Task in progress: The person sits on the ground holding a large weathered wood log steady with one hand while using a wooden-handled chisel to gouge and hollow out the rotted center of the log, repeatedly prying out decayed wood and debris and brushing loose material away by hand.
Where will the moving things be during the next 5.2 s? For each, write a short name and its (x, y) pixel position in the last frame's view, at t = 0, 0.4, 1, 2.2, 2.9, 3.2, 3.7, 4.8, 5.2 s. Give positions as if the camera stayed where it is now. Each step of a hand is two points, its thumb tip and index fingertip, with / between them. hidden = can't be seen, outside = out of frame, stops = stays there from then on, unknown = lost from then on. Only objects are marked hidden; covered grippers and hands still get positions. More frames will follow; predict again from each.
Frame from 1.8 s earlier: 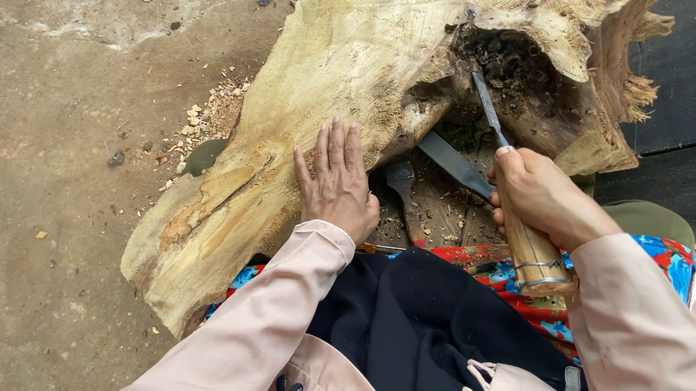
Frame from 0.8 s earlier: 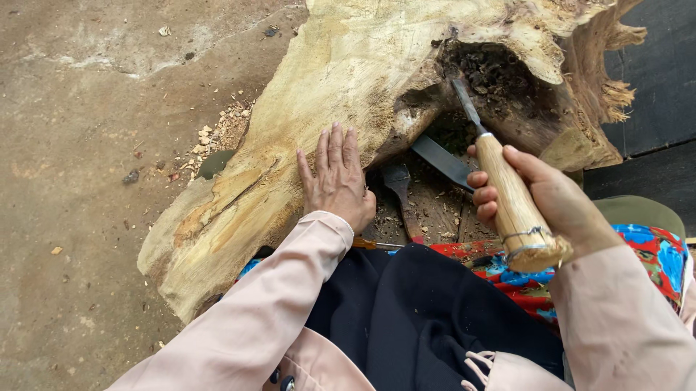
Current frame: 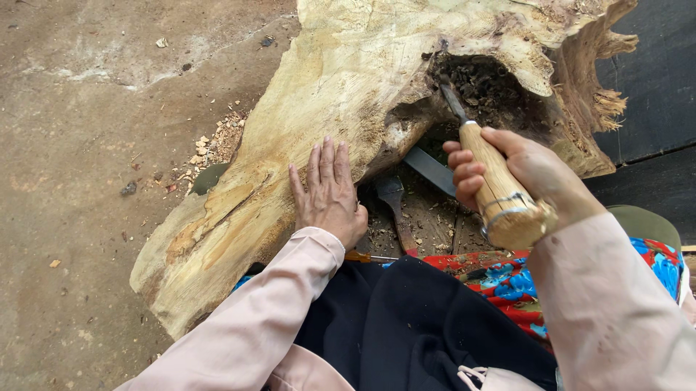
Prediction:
wooden-handled chisel: (485, 163) (492, 175) (477, 157) (485, 143) (481, 143) (481, 142) (478, 145) (495, 182) (491, 193)
left hand: (357, 210)/(338, 142) (360, 206)/(339, 138) (359, 208)/(337, 142) (368, 198)/(342, 133) (365, 195)/(343, 135) (365, 193)/(342, 134) (366, 198)/(342, 133) (362, 191)/(335, 134) (380, 170)/(346, 110)
right hand: (484, 129)/(454, 144) (493, 143)/(462, 156) (477, 127)/(447, 138) (488, 121)/(457, 133) (485, 120)/(453, 132) (484, 120)/(452, 131) (480, 117)/(449, 135) (499, 151)/(461, 160) (496, 163)/(458, 172)

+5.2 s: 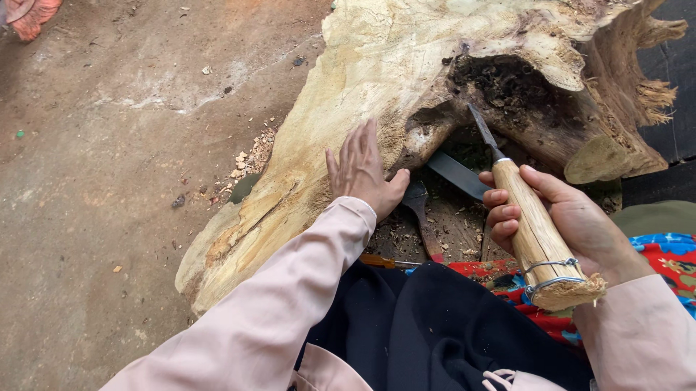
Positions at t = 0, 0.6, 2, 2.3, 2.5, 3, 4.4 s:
wooden-handled chisel: (520, 199) (515, 206) (530, 173) (568, 173) (581, 171) (542, 170) (576, 176)
left hand: (402, 178)/(366, 120) (394, 192)/(367, 133) (400, 195)/(368, 131) (400, 196)/(367, 132) (401, 197)/(369, 132) (399, 197)/(368, 134) (395, 197)/(366, 134)
right hand: (524, 167)/(483, 178) (517, 174)/(489, 187) (516, 134)/(491, 151) (543, 137)/(517, 161) (556, 135)/(529, 163) (525, 133)/(497, 155) (547, 140)/(524, 163)

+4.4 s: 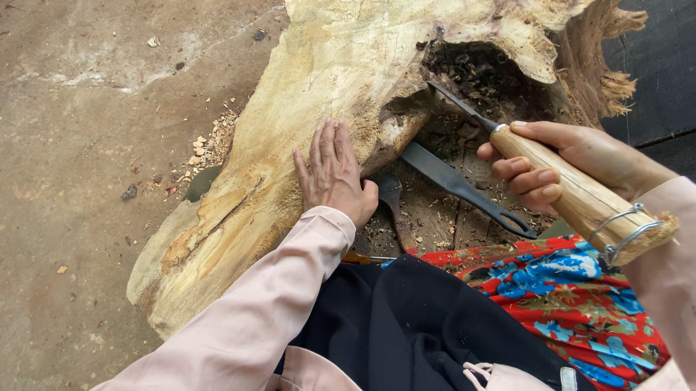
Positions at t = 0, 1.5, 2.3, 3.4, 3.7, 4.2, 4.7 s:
wooden-handled chisel: (539, 166) (496, 159) (542, 165) (485, 164) (511, 177) (467, 157) (546, 267)
left hand: (367, 186)/(336, 120) (372, 189)/(337, 123) (373, 189)/(336, 122) (373, 186)/(336, 118) (374, 183)/(338, 117) (373, 183)/(336, 115) (452, 110)/(412, 51)
right hand: (514, 130)/(492, 152) (478, 120)/(462, 144) (499, 127)/(502, 163) (482, 136)/(459, 141) (503, 141)/(462, 161) (459, 122)/(432, 143) (538, 236)/(509, 240)

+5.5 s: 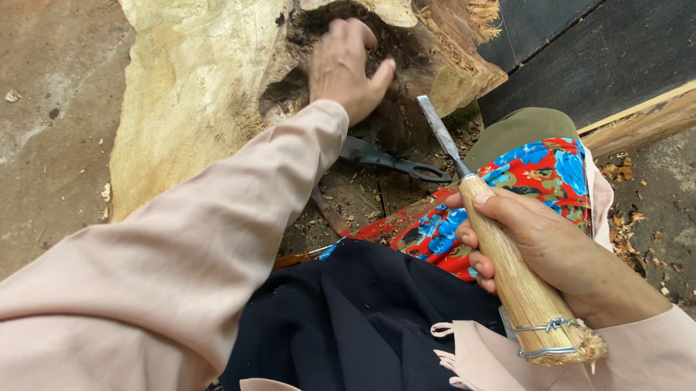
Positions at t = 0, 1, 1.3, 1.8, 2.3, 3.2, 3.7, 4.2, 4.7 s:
wooden-handled chisel: (496, 226) (484, 153) (468, 119) (443, 124) (439, 136) (416, 118) (422, 124) (441, 108) (431, 94)
left hand: (386, 66)/(360, 40) (360, 119)/(359, 107) (290, 149)/(232, 98) (289, 158)/(228, 103) (286, 160)/(229, 107) (279, 164)/(228, 106) (278, 160)/(224, 103) (280, 166)/(222, 105) (278, 159)/(218, 99)
right hand: (477, 197)/(452, 203) (471, 166)/(467, 140) (456, 122)/(469, 99) (437, 96)/(410, 126) (434, 106)/(408, 134) (404, 82)/(388, 105) (397, 103)/(411, 128) (423, 89)/(434, 111) (407, 91)/(423, 99)

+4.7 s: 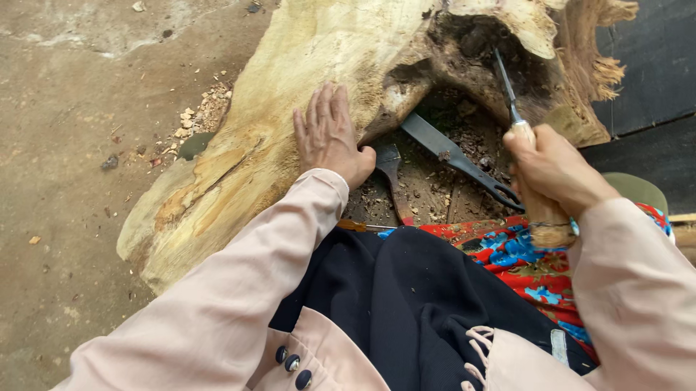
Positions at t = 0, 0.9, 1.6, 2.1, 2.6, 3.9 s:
wooden-handled chisel: (527, 150) (535, 175) (534, 157) (541, 180) (517, 152) (560, 135)
right hand: (506, 139)/(516, 151) (523, 150)/(514, 178) (534, 164)/(513, 166) (536, 178)/(517, 197) (503, 147)/(493, 169) (542, 144)/(552, 112)

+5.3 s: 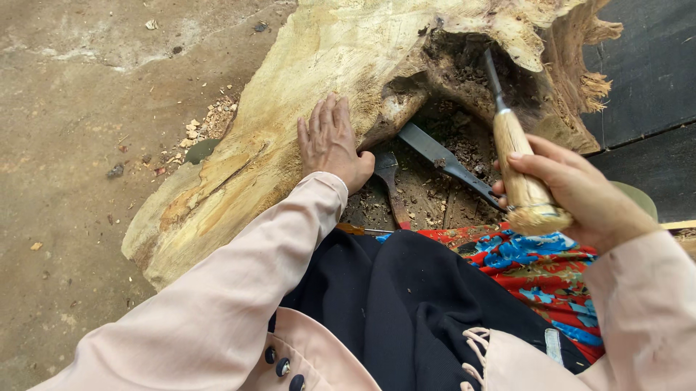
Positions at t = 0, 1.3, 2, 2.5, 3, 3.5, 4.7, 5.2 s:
wooden-handled chisel: (512, 141) (542, 159) (561, 183) (551, 178) (533, 182) (539, 159) (526, 166) (560, 243)
left hand: (365, 159)/(338, 94) (364, 163)/(338, 97) (365, 163)/(339, 99) (364, 165)/(339, 103) (362, 162)/(338, 101) (362, 166)/(338, 104) (419, 101)/(397, 56) (470, 140)/(469, 116)
right hand: (518, 160)/(505, 144) (543, 161)/(534, 138) (571, 182)/(552, 193) (536, 166)/(530, 188) (537, 189)/(527, 202) (514, 144)/(506, 175) (509, 171)/(536, 182) (532, 261)/(543, 248)

